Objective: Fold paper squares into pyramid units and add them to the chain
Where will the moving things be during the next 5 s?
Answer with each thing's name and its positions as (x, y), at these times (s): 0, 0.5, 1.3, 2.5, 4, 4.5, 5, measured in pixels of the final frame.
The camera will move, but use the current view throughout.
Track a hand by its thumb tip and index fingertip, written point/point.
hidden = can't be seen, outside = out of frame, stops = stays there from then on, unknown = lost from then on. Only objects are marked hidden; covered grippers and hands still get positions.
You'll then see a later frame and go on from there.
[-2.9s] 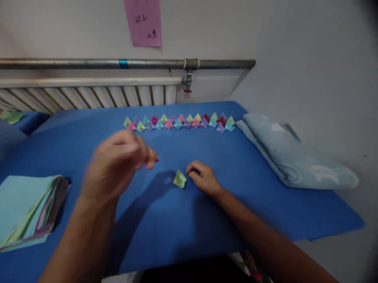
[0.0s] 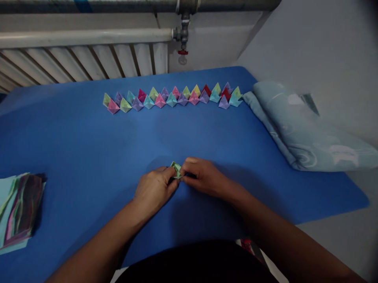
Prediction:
light green folded paper unit: (176, 171) (175, 170) (177, 170) (186, 142) (214, 101) stops
left hand: (176, 179)/(178, 177) (165, 172)/(165, 172) (171, 169)/(168, 174) (167, 166)/(166, 167) (168, 168)/(166, 167) unknown
right hand: (183, 176)/(182, 179) (186, 165)/(186, 166) (179, 166)/(179, 167) (197, 141)/(194, 144) (222, 102)/(218, 99) (224, 104)/(220, 102) (219, 105)/(216, 102)

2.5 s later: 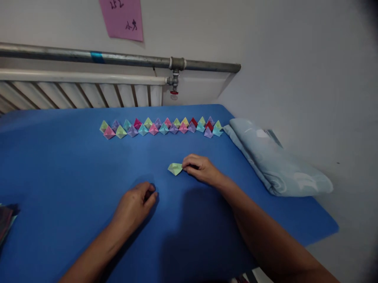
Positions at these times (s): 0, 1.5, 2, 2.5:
light green folded paper unit: (175, 168) (199, 132) stops
right hand: (185, 168)/(182, 170) (205, 133)/(202, 130) (207, 135)/(204, 133) (203, 136)/(200, 132)

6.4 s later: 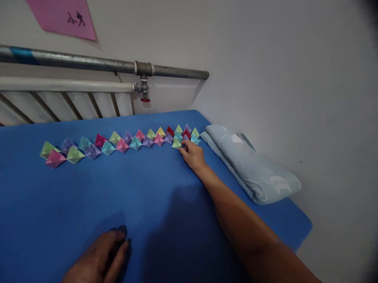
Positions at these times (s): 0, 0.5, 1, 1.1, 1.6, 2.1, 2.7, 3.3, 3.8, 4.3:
right hand: (180, 148)/(179, 145) (182, 148)/(181, 144) (191, 146)/(192, 147) (192, 146)/(193, 147) (193, 150)/(195, 151) (193, 192)/(194, 193) (193, 207)/(193, 208) (190, 207)/(190, 209) (191, 211)/(191, 212) (190, 212)/(190, 213)

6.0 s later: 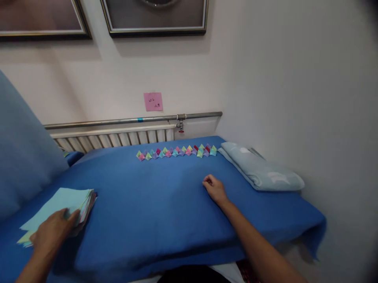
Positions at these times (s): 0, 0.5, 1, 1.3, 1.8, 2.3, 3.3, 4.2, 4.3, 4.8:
light blue paper square: (60, 205) (79, 198) (99, 190) (113, 184) (179, 191) (184, 173) (177, 184) (180, 181) (181, 185) (183, 189)
right hand: (204, 181)/(204, 183) (204, 181)/(205, 182) (200, 181)/(202, 182) (196, 184)/(197, 184) (193, 183)/(184, 180) (187, 165)/(188, 163) (179, 171)/(180, 171) (191, 186)/(186, 187) (192, 193)/(187, 194) (198, 197)/(193, 196)

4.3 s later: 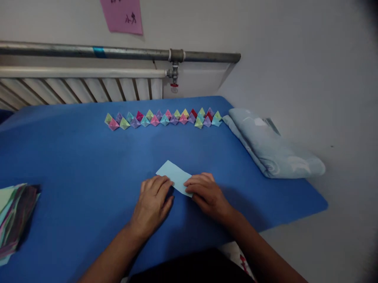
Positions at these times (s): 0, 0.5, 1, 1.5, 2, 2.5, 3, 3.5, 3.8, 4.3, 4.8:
left hand: (171, 192)/(174, 181) (178, 196)/(180, 193) (179, 195)/(180, 194) (178, 190)/(177, 192) (178, 195)/(180, 193) (178, 197)/(180, 193) (179, 199)/(183, 195) (179, 192)/(179, 193) (179, 190)/(177, 193) (179, 188)/(175, 193) (177, 191)/(186, 184)
right hand: (192, 191)/(184, 193) (198, 191)/(191, 190) (199, 190)/(197, 191) (197, 187)/(200, 190) (202, 191)/(199, 191) (204, 192)/(199, 189) (203, 193)/(198, 193) (201, 189)/(201, 193) stops

